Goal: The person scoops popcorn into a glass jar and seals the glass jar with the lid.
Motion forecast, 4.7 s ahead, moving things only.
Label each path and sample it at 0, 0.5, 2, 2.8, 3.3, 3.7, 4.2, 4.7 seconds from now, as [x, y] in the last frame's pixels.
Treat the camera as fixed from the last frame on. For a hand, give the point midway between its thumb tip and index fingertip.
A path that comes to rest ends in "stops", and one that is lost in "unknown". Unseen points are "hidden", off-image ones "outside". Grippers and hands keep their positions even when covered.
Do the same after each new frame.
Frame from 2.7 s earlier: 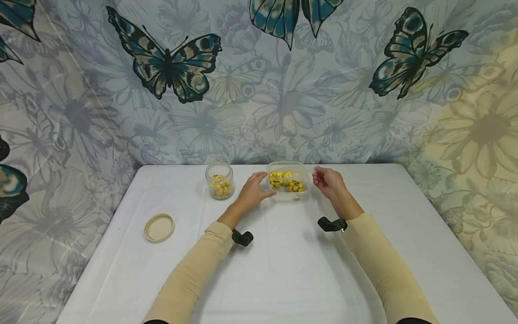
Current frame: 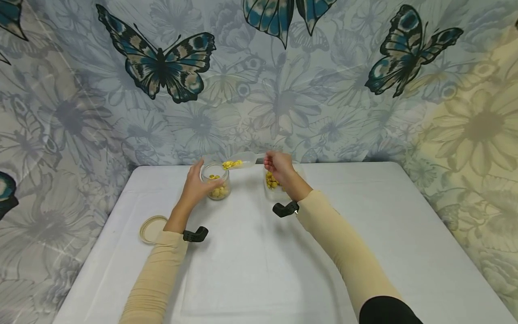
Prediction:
translucent plastic scoop: [244, 160] [243, 160] [240, 154] [243, 155] [245, 154] [250, 152] [256, 150] [264, 147]
right hand: [272, 152] [271, 151] [267, 139] [271, 139] [273, 138] [278, 136] [286, 133] [293, 130]

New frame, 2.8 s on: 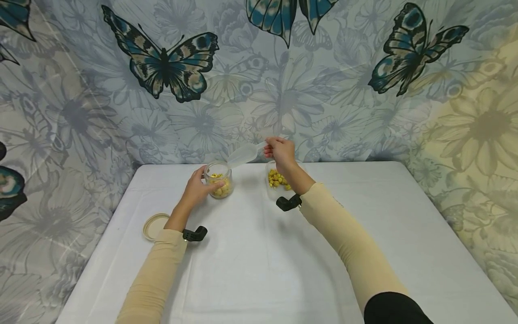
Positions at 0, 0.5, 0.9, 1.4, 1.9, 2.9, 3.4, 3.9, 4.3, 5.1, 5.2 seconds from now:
translucent plastic scoop: [246, 154] [248, 153] [253, 151] [258, 149] [266, 146] [288, 150] [295, 154] [301, 159] [303, 162] [302, 171] [303, 172]
right hand: [273, 138] [276, 137] [280, 135] [288, 133] [296, 130] [316, 133] [322, 138] [322, 142] [321, 147] [318, 153] [318, 154]

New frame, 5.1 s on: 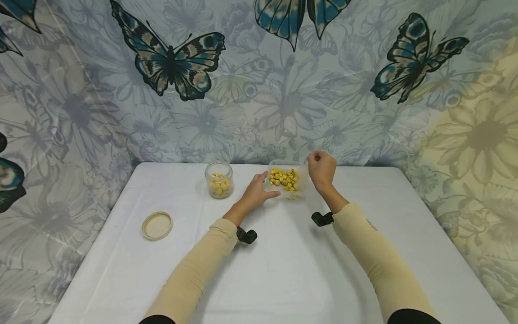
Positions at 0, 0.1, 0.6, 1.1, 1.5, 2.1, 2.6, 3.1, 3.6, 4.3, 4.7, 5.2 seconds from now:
translucent plastic scoop: [303, 174] [304, 174] [303, 177] [304, 178] [301, 180] [290, 179] [291, 183] [292, 180] stops
right hand: [319, 155] [320, 157] [322, 157] [324, 158] [324, 162] [314, 164] [314, 173] [316, 174] [320, 173] stops

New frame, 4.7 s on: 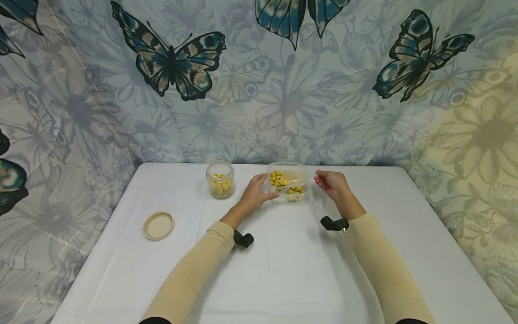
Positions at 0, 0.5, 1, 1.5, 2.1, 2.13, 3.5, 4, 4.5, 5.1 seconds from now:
translucent plastic scoop: [296, 178] [296, 177] [295, 176] [293, 173] [285, 166] [285, 166] [255, 159] [250, 160] [248, 158] [243, 153]
left hand: [281, 183] [279, 184] [272, 185] [267, 178] [263, 168] [262, 168] [229, 163] [224, 172] stops
right hand: [323, 172] [324, 171] [323, 169] [321, 165] [315, 157] [315, 157] [284, 148] [277, 148] [273, 145] [265, 136]

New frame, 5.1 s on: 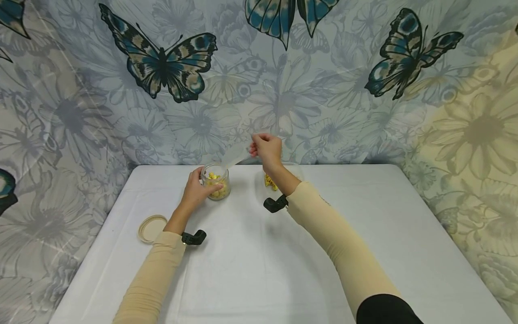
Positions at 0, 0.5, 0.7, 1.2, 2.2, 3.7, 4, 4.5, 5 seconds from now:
translucent plastic scoop: [237, 154] [239, 155] [240, 156] [240, 156] [244, 156] [282, 150] [288, 150] [295, 153] [300, 156]
left hand: [219, 176] [220, 176] [219, 176] [219, 175] [218, 175] [245, 164] [256, 165] [268, 172] [273, 177]
right hand: [259, 136] [264, 138] [263, 138] [264, 139] [271, 140] [309, 134] [315, 135] [319, 139] [321, 139]

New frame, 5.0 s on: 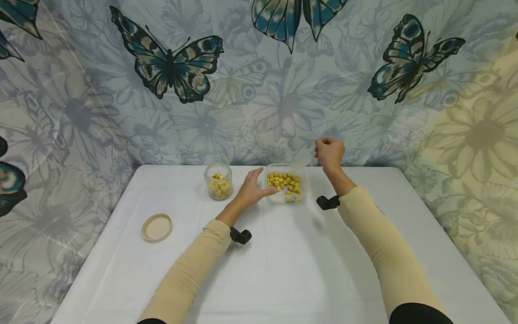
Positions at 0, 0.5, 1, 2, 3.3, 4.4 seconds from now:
translucent plastic scoop: [303, 157] [304, 162] [299, 169] [288, 180] stops
right hand: [323, 141] [319, 145] [313, 151] [310, 167] [312, 172] [316, 175]

